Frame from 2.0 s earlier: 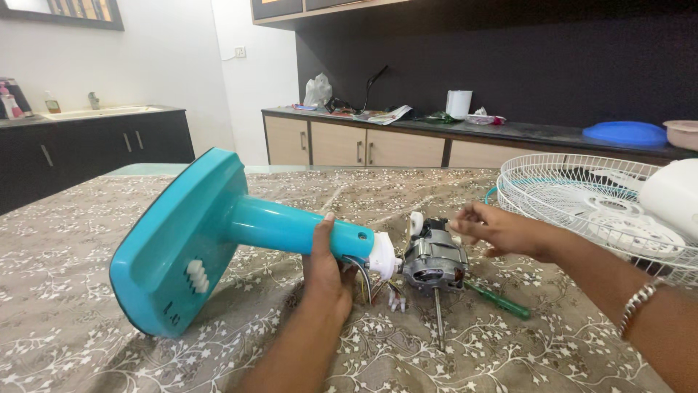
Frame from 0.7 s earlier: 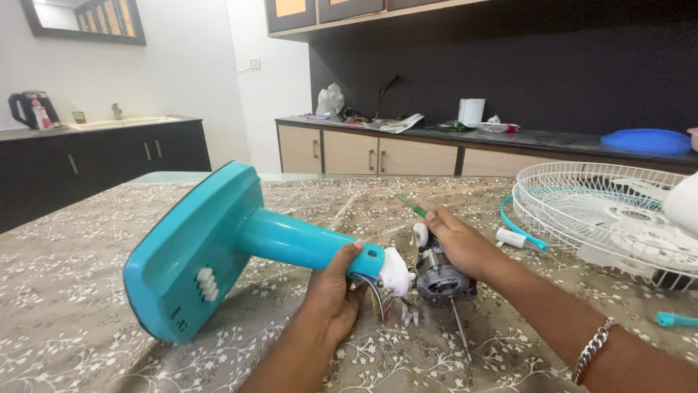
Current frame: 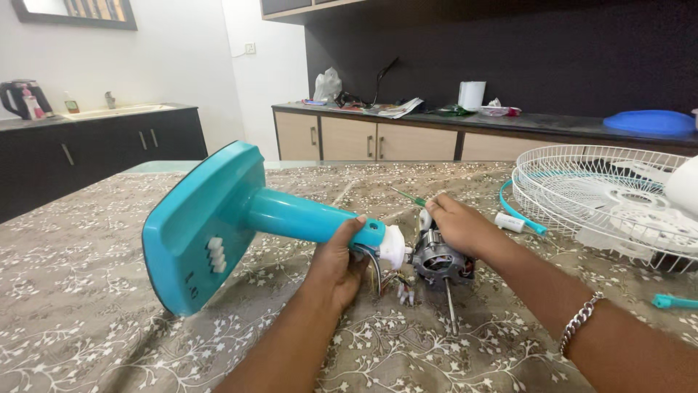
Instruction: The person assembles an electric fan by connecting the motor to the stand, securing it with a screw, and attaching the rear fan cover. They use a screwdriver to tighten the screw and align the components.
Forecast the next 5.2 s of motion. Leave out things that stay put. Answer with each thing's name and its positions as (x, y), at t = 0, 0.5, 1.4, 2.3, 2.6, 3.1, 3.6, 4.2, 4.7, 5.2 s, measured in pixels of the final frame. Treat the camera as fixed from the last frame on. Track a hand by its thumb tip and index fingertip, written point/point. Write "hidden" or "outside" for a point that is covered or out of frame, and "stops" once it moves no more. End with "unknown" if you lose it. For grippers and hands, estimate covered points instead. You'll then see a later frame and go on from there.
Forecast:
green screwdriver: (419, 201) (400, 185) (391, 196) (386, 197) (384, 194) (383, 199) stops
right hand: (429, 202)/(434, 210) (406, 171)/(399, 178) (398, 190)/(391, 188) (396, 193)/(383, 158) (382, 195)/(376, 163) (390, 193)/(382, 168) (378, 201)/(370, 169) (392, 192)/(384, 162) (387, 192)/(379, 166) (384, 198)/(378, 157)

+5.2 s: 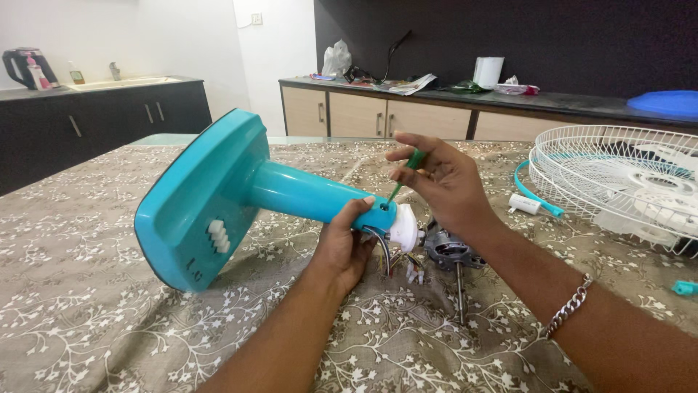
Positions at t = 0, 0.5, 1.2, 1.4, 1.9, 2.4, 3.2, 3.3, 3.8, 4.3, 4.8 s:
metal fan motor: (450, 246) (450, 246) (450, 246) (450, 246) (450, 246) (450, 246) (450, 246) (450, 246) (450, 246) (454, 254) (476, 252)
green screwdriver: (402, 177) (399, 176) (405, 178) (400, 176) (405, 177) (401, 180) (402, 175) (400, 174) (400, 178) (397, 181) (421, 162)
left hand: (368, 201)/(366, 200) (367, 202)/(368, 202) (366, 202)/(368, 205) (366, 203)/(368, 204) (368, 204)/(367, 203) (366, 205)/(367, 205) (368, 206)/(369, 205) (368, 205)/(369, 205) (368, 207)/(368, 205) (366, 208)/(366, 209) (388, 200)/(382, 199)
right hand: (401, 172)/(397, 128) (407, 172)/(400, 133) (404, 171)/(396, 137) (408, 171)/(402, 128) (401, 177)/(394, 144) (404, 179)/(395, 149) (409, 171)/(402, 133) (410, 172)/(403, 134) (403, 178)/(397, 146) (401, 181)/(390, 141) (417, 157)/(417, 120)

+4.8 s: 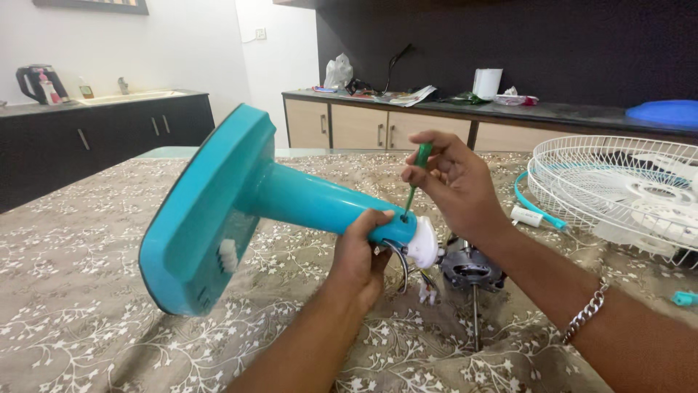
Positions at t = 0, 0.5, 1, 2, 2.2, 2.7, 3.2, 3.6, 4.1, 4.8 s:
green screwdriver: (416, 178) (405, 195) (402, 191) (401, 192) (397, 188) (400, 191) (397, 190) (395, 187) (404, 190) (398, 189)
left hand: (385, 214)/(379, 213) (370, 222)/(370, 222) stops
right hand: (412, 173)/(411, 138) (411, 195)/(404, 168) (399, 197)/(391, 160) (406, 197)/(399, 145) (401, 191)/(393, 162) (399, 191)/(393, 152) (402, 198)/(390, 166) (391, 191)/(391, 162) (406, 193)/(400, 156) (399, 199)/(390, 186)

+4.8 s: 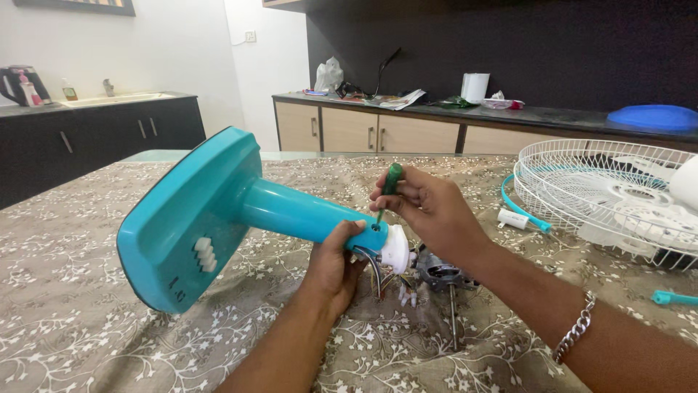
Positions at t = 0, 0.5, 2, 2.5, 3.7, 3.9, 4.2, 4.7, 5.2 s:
teal fan stand with base: (234, 209) (231, 208) (230, 204) (244, 215) (249, 205) stops
metal fan motor: (444, 271) (444, 271) (443, 267) (458, 252) (441, 261) stops
green screwdriver: (387, 193) (391, 191) (413, 181) (547, 250) (564, 285) stops
white plastic motor cover: (685, 182) (685, 182) (685, 182) (685, 182) outside outside (669, 114) (494, 184) (516, 195)
left hand: (359, 225)/(356, 219) (359, 224)/(353, 218) (357, 219)/(350, 214) (337, 208)/(343, 217) (326, 212)/(315, 226) (321, 214)/(278, 226) (387, 190)/(354, 167) (432, 220)/(417, 200) (470, 240)/(455, 203)
right hand: (389, 202)/(379, 190) (386, 192)/(386, 172) (410, 178)/(416, 152) (532, 256)/(535, 240) (678, 151)/outside (675, 140)/outside (625, 150)/(659, 111) (548, 169)/(507, 162) (585, 183)/(492, 200)

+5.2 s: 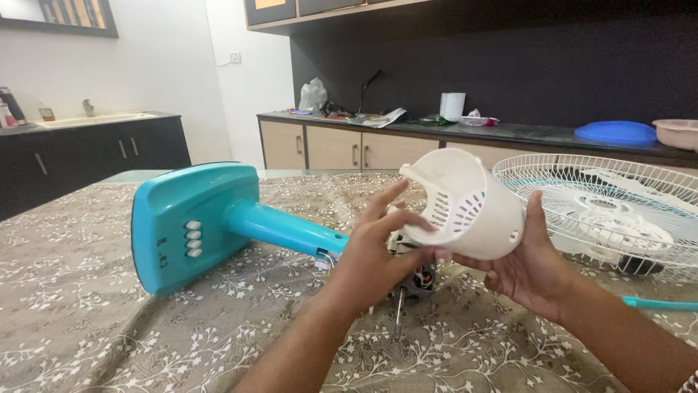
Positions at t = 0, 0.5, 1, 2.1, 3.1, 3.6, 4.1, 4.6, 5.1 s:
teal fan stand with base: (227, 224) (227, 224) (227, 224) (227, 224) (227, 224) (227, 224) (227, 224) (221, 223) (211, 221)
metal fan motor: (414, 277) (414, 277) (414, 277) (411, 273) (416, 249) (413, 249) (418, 271) (402, 276) (402, 278)
white plastic motor cover: (467, 205) (480, 192) (488, 203) (510, 228) (460, 227) (448, 231) (435, 236) (427, 240) (424, 241)
left hand: (440, 250)/(426, 216) (422, 186)/(397, 169) (472, 197)/(394, 182) (463, 264)/(395, 219) (439, 289)/(377, 194) (438, 288)/(375, 187) (438, 293)/(382, 215) (317, 229)/(333, 249) (326, 226)/(342, 240)
right hand: (543, 195)/(461, 213) (499, 226)/(554, 171) (528, 216)/(506, 201) (548, 194)/(528, 202) (493, 210)/(502, 210) (488, 213)/(458, 215) (464, 219)/(453, 219) (458, 217)/(459, 215) (456, 212)/(450, 212)

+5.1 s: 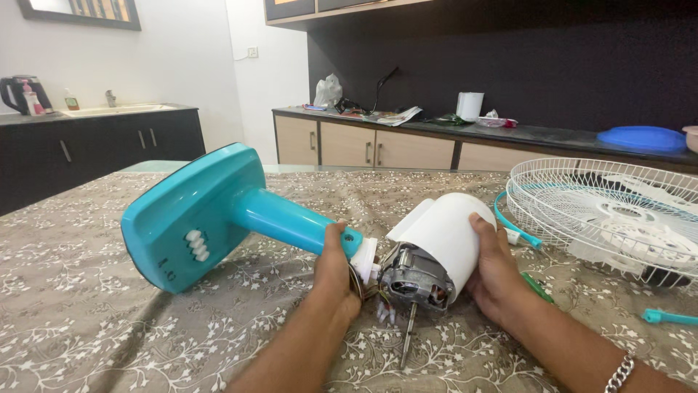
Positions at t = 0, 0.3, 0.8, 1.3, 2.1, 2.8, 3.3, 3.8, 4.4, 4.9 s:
teal fan stand with base: (232, 213) (227, 208) (221, 180) (237, 207) (223, 211) (233, 196) (244, 185) (257, 191) (252, 183) (253, 176)
metal fan motor: (419, 277) (416, 268) (411, 283) (410, 301) (411, 282) (409, 298) (395, 295) (368, 304) (365, 285) (361, 287)
white plastic motor cover: (446, 240) (436, 237) (431, 248) (415, 266) (410, 260) (413, 258) (418, 264) (407, 279) (410, 267) (410, 270)
left hand: (342, 222)/(357, 237) (337, 210)/(353, 225) (341, 208)/(346, 215) (339, 216)/(356, 233) (324, 213)/(343, 231) (327, 206)/(356, 223) (327, 203)/(361, 221) (330, 208)/(359, 233) (324, 203)/(346, 223) (327, 199)/(344, 219)
right hand: (475, 213)/(468, 213) (471, 213)/(445, 223) (457, 220)/(467, 208) (445, 229)/(453, 218) (447, 244)/(443, 230) (474, 218)/(450, 224) (479, 215)/(439, 224) (468, 237)/(439, 205) (457, 299)/(429, 211) (460, 304)/(428, 215)

